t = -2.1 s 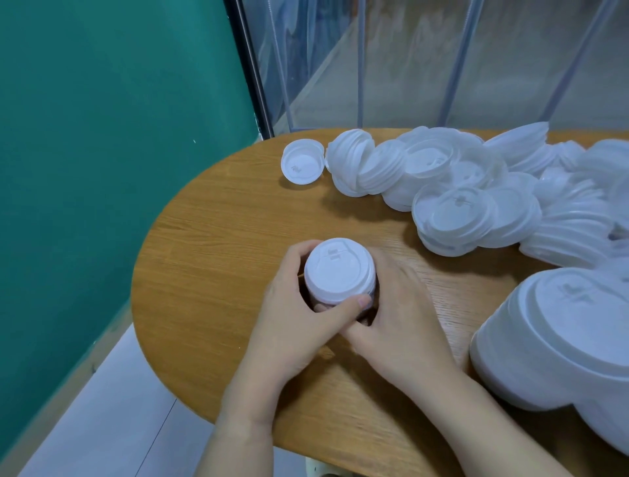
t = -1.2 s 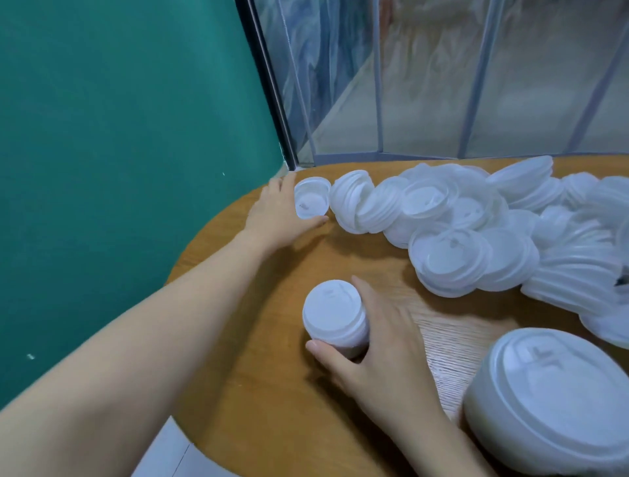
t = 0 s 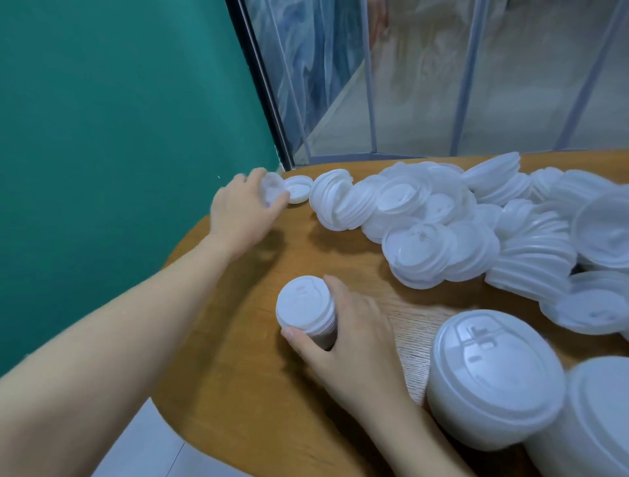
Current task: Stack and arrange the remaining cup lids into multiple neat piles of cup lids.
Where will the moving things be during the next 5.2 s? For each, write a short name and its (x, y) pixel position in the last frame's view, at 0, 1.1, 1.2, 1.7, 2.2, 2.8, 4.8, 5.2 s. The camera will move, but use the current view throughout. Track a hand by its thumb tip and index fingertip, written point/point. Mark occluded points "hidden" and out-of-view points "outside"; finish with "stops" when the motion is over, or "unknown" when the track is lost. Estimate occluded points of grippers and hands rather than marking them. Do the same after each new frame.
white plastic cup lid: (272, 189) (289, 295) (291, 298) (300, 301) (297, 301) (301, 304) (297, 309) (297, 309)
white plastic cup lid: (298, 189) (298, 189) (298, 189) (298, 189) (298, 189) (298, 189) hidden (224, 261)
white plastic cup lid: (298, 186) (298, 186) (298, 186) (298, 186) (298, 186) (298, 186) hidden (207, 267)
left hand: (284, 191)/(263, 175) (311, 323)/(276, 286) (315, 327)/(279, 285) (320, 328)/(291, 279) (319, 332)/(293, 282) (318, 329)/(298, 286) unknown
right hand: (289, 332)/(319, 279) (289, 339)/(307, 287) (291, 340)/(306, 287) (286, 344)/(309, 291) (288, 346)/(320, 271) (285, 340)/(318, 284) unknown

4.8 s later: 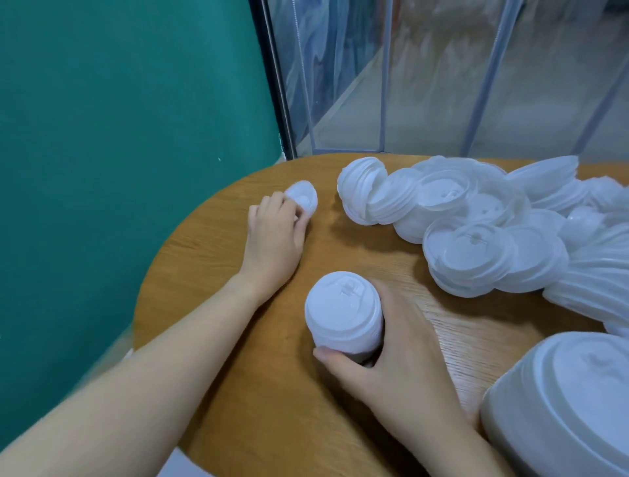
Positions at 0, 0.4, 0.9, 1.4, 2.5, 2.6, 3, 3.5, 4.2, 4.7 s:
white plastic cup lid: hidden (233, 250) (278, 277) (321, 277) (343, 306) stops
white plastic cup lid: hidden (236, 254) (269, 307) (269, 307) (269, 307) (269, 307) (268, 301) (279, 296) (250, 288) (248, 294)

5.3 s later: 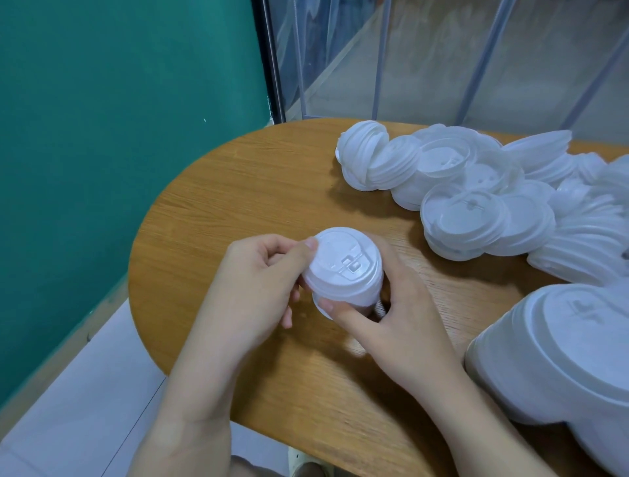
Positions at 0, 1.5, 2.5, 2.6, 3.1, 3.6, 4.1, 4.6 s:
white plastic cup lid: (341, 259) (352, 261) (383, 282) (383, 282) (383, 282) hidden hidden hidden
white plastic cup lid: (468, 216) (468, 216) (478, 218) (478, 218) (429, 217) (398, 278) (392, 277) (388, 270)
left hand: (310, 240)/(311, 266) (320, 249)/(326, 254) (472, 253)/(486, 187) (475, 251)/(487, 189) (457, 257)/(433, 199) (425, 320)/(385, 258) (444, 280)/(382, 259) (384, 188)/(385, 136)
right hand: (321, 305)/(343, 243) (341, 295)/(363, 231) (369, 319)/(397, 255) (371, 320)/(400, 253) (369, 322)/(397, 252) (360, 324)/(399, 254) (365, 316)/(400, 244) (365, 308)/(400, 240)

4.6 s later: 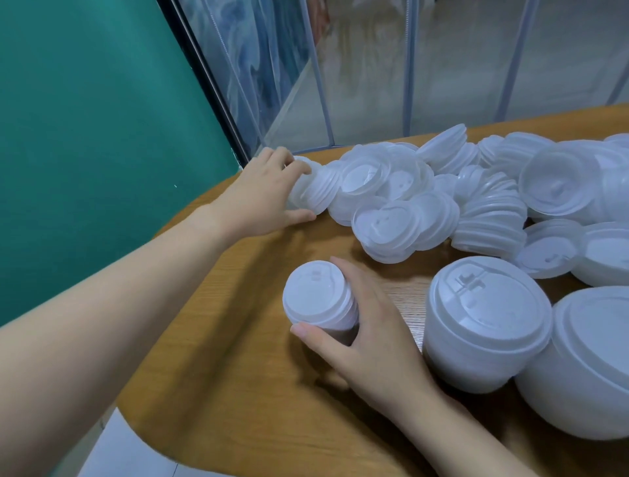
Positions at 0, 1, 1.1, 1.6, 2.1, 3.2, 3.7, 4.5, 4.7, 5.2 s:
small bunch of white lids: (320, 188) (305, 175) (304, 191) (309, 285) (318, 289) (316, 292) (316, 292) (316, 292) hidden hidden
white plastic cup lid: hidden (328, 244) (328, 244) (328, 244) (328, 244) (328, 244) (327, 250) (297, 231) (304, 271) (312, 295)
left hand: (315, 215)/(306, 171) (319, 217)/(311, 156) (319, 226)/(311, 170) (332, 327)/(317, 255) (345, 320)/(324, 262) (355, 255)/(332, 222) (349, 258)/(334, 229) (317, 243)/(276, 211) (325, 288)/(274, 252) (331, 319)/(294, 272)

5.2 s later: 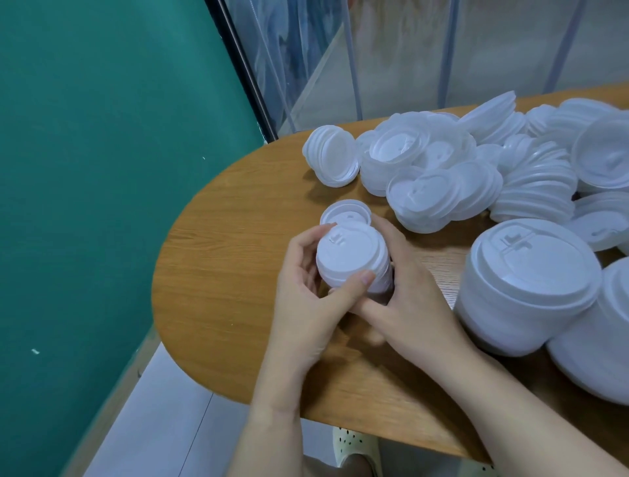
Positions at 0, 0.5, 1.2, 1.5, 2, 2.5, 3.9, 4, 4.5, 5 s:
white plastic cup lid: (346, 214) (346, 214) (308, 237) (271, 260) (289, 205) (295, 222) (339, 244) (342, 245) (340, 248) (367, 242)
left hand: (367, 276)/(331, 233) (330, 202)/(327, 195) (328, 243)/(308, 222) (305, 251)/(269, 242) (321, 209)/(272, 166) (304, 215)/(297, 191) (363, 264)/(328, 221) (366, 267)/(333, 224) (369, 279)/(338, 233) (415, 193)/(408, 159)
right hand: (334, 292)/(361, 219) (335, 292)/(360, 220) (331, 294)/(354, 225) (331, 292)/(352, 227) (331, 291)/(353, 226) (330, 291)/(351, 227) (331, 295)/(354, 224) (332, 296)/(359, 222) (333, 293)/(354, 220) (348, 280)/(383, 216)

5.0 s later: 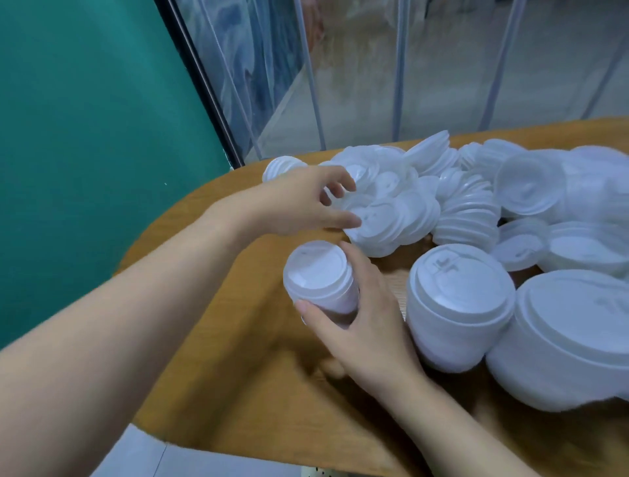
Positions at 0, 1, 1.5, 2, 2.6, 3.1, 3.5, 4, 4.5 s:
small bunch of white lids: (375, 222) (354, 182) (316, 264) (321, 274) (312, 274) (312, 274) (312, 274) (312, 274) hidden
white plastic cup lid: (354, 175) (354, 175) (354, 175) (354, 175) (354, 175) (359, 172) (360, 169) (335, 137) (301, 260)
left hand: (362, 221)/(356, 189) (373, 216)/(362, 160) (341, 295)/(316, 248) (350, 305)/(311, 253) (359, 187)/(342, 164) (356, 211)/(369, 156) (363, 190)/(353, 170) (327, 135)/(312, 141) (271, 271)/(293, 283)
right hand: (300, 307)/(334, 243) (293, 307)/(329, 243) (295, 311)/(326, 248) (290, 317)/(335, 241) (289, 319)/(339, 238) (287, 322)/(332, 243) (294, 321)/(331, 245) (293, 320)/(326, 249) (292, 319)/(321, 252)

